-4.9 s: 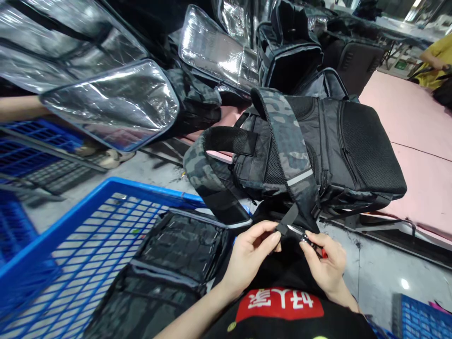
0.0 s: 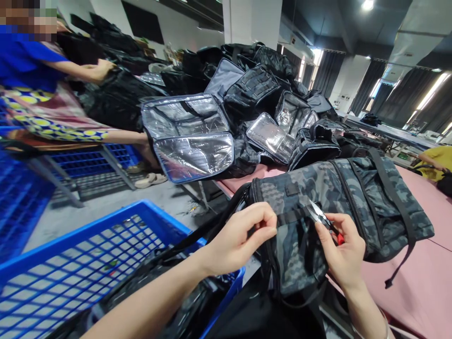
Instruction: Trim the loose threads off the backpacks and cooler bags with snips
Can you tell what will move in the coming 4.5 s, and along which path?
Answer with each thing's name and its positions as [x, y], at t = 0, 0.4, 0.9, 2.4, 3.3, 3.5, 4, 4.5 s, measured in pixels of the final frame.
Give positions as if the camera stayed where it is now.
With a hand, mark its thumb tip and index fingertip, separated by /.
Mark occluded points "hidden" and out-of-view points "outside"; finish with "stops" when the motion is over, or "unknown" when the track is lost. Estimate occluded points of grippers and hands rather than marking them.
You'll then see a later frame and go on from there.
camouflage backpack: [338, 215] [335, 214] [342, 215] [338, 218] [331, 214] [338, 216] [331, 216] [344, 206]
thread snips with red handle: [326, 222] [340, 229] [336, 229] [370, 233] [373, 235] [376, 238] [376, 235] [424, 247]
left hand: [275, 222]/[270, 235] [283, 213]/[279, 220] [278, 212]/[278, 221] [291, 218]/[296, 212] [318, 209]/[314, 211] [328, 210]/[322, 216] [281, 303]/[269, 263] [307, 261]/[307, 261]
right hand: [319, 226]/[324, 219] [327, 224]/[334, 218] [325, 225]/[327, 221] [364, 218]/[369, 216] [377, 219]/[376, 216] [383, 219]/[381, 218] [385, 224]/[384, 220] [435, 247]/[433, 242]

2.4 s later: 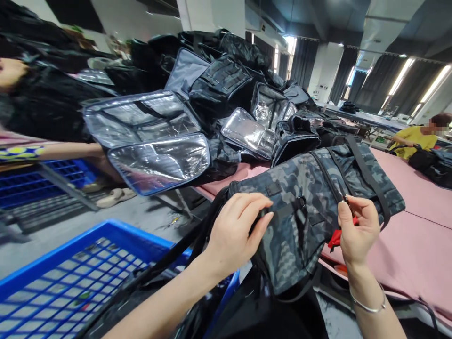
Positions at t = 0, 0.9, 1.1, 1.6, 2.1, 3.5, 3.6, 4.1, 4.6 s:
camouflage backpack: [314, 207] [312, 204] [316, 205] [310, 206] [322, 195] [311, 218] stops
thread snips with red handle: [346, 217] [349, 218] [351, 220] [352, 217] [392, 221] [283, 185] [284, 185] [282, 184] [278, 184]
left hand: [268, 215]/[273, 207] [298, 201]/[296, 204] [306, 201]/[302, 207] [273, 297]/[257, 262] [293, 253]/[294, 252] [270, 170]/[271, 172] [272, 174]/[272, 175] [264, 172]/[264, 174] [261, 171]/[261, 174]
right hand: [339, 203]/[345, 200] [351, 202]/[351, 200] [356, 202]/[355, 201] [358, 206]/[358, 202] [400, 220]/[399, 215] [282, 172]/[283, 176] [282, 172]/[283, 175] [277, 176]/[278, 179] [273, 182]/[275, 182]

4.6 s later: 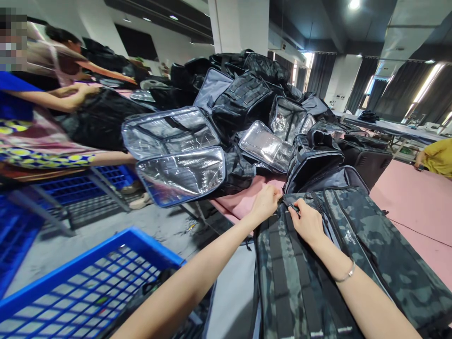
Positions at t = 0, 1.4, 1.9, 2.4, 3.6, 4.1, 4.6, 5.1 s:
camouflage backpack: [339, 264] [332, 265] [329, 263] [329, 263] [335, 265] [335, 265] [338, 266] [344, 275]
thread snips with red handle: [297, 211] [298, 223] [289, 235] [289, 232] [298, 211] [298, 212] [308, 208] [316, 209]
left hand: [278, 194]/[278, 197] [260, 218]/[258, 217] [258, 217]/[255, 218] [260, 219]/[258, 219] [282, 205]/[284, 207] [281, 206]/[283, 207] [284, 190]/[284, 194] [299, 239]/[298, 246]
right hand: [291, 209]/[293, 208] [291, 209]/[293, 214] [277, 224]/[280, 227] [279, 220]/[283, 225] [294, 208]/[297, 207] [293, 210]/[295, 208] [304, 201]/[306, 202] [313, 196]/[316, 199]

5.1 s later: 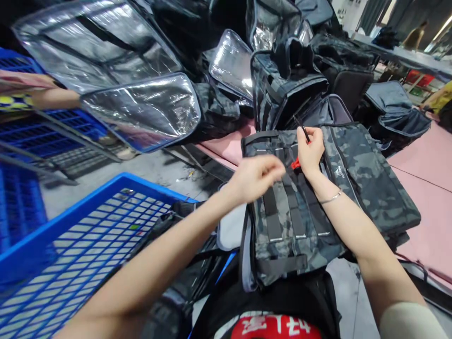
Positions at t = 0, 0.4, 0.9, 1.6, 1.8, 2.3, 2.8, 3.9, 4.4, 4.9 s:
camouflage backpack: [325, 198] [322, 194] [326, 200] [339, 207] [340, 208] [339, 207] [340, 208] [343, 213] [336, 204] [333, 202]
thread snips with red handle: [304, 143] [313, 161] [347, 246] [322, 285] [322, 284] [319, 286] [327, 290] [324, 298] [332, 280] [338, 274]
left hand: [282, 168]/[282, 176] [294, 260]/[292, 257] [295, 298]/[294, 309] [287, 260]/[279, 267] [289, 262]/[281, 270] [289, 264]/[282, 272] [282, 266]/[281, 268] [276, 288]/[280, 296] [287, 262]/[281, 274] [302, 240]/[303, 236]
right hand: [300, 128]/[304, 132] [299, 140]/[304, 144] [334, 243]/[341, 234] [312, 286]/[318, 273] [311, 283]/[318, 272] [311, 288]/[317, 276] [321, 288]/[321, 280] [324, 292]/[315, 288] [325, 282]/[327, 270] [328, 270]/[332, 260]

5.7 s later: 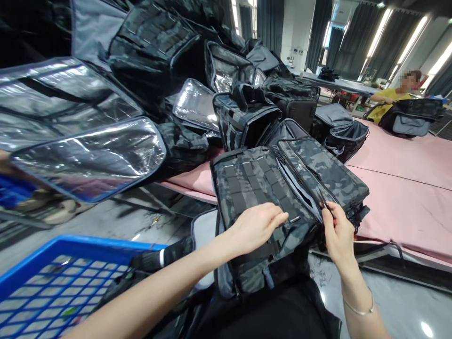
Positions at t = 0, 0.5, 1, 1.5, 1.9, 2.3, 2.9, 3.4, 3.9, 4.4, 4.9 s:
camouflage backpack: [286, 202] [288, 202] [286, 200] [281, 197] [285, 198] [298, 203] [303, 199] [299, 198] [301, 195] stops
thread snips with red handle: [326, 209] [314, 200] [313, 196] [367, 194] [375, 224] [383, 245] [390, 250] [389, 258] [386, 257] [388, 265] [322, 267]
left hand: [284, 214]/[282, 223] [286, 211]/[291, 198] [278, 202]/[293, 191] [272, 236]/[281, 217] [240, 250]/[253, 236] [232, 247]/[240, 236] [240, 280]/[243, 273] [247, 262]/[249, 266] [300, 256]/[304, 249] [302, 254]/[303, 253] [296, 251]/[302, 252]
right hand: [326, 211]/[322, 205] [299, 190]/[302, 195] [298, 191]/[303, 195] [360, 184]/[359, 196] [371, 212]/[366, 216] [380, 235]/[373, 237] [385, 242]/[377, 242] [385, 250]/[376, 251] [384, 249]/[373, 249] [387, 254]/[376, 251] [313, 260]/[309, 251]

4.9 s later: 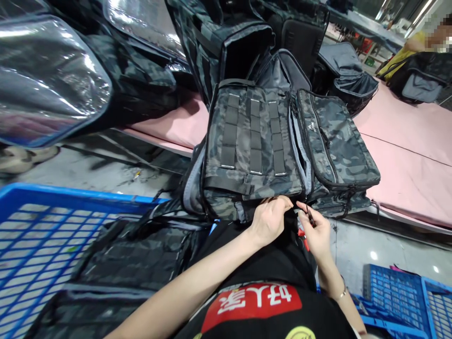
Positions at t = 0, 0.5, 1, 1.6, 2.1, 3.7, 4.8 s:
camouflage backpack: [290, 151] [288, 148] [288, 148] [289, 150] [293, 155] [355, 146] [341, 122]
thread snips with red handle: [309, 221] [311, 221] [302, 225] [300, 223] [292, 227] outside outside
left hand: [284, 207]/[290, 208] [284, 208]/[286, 212] [284, 209]/[286, 213] [286, 215]/[287, 221] [225, 232]/[230, 221] [208, 65]/[219, 80] [320, 126]/[334, 86]
right hand: [301, 215]/[298, 207] [310, 216]/[299, 219] [304, 217]/[297, 229] [304, 214]/[297, 227] [293, 224]/[284, 229] outside [448, 149]/[436, 156]

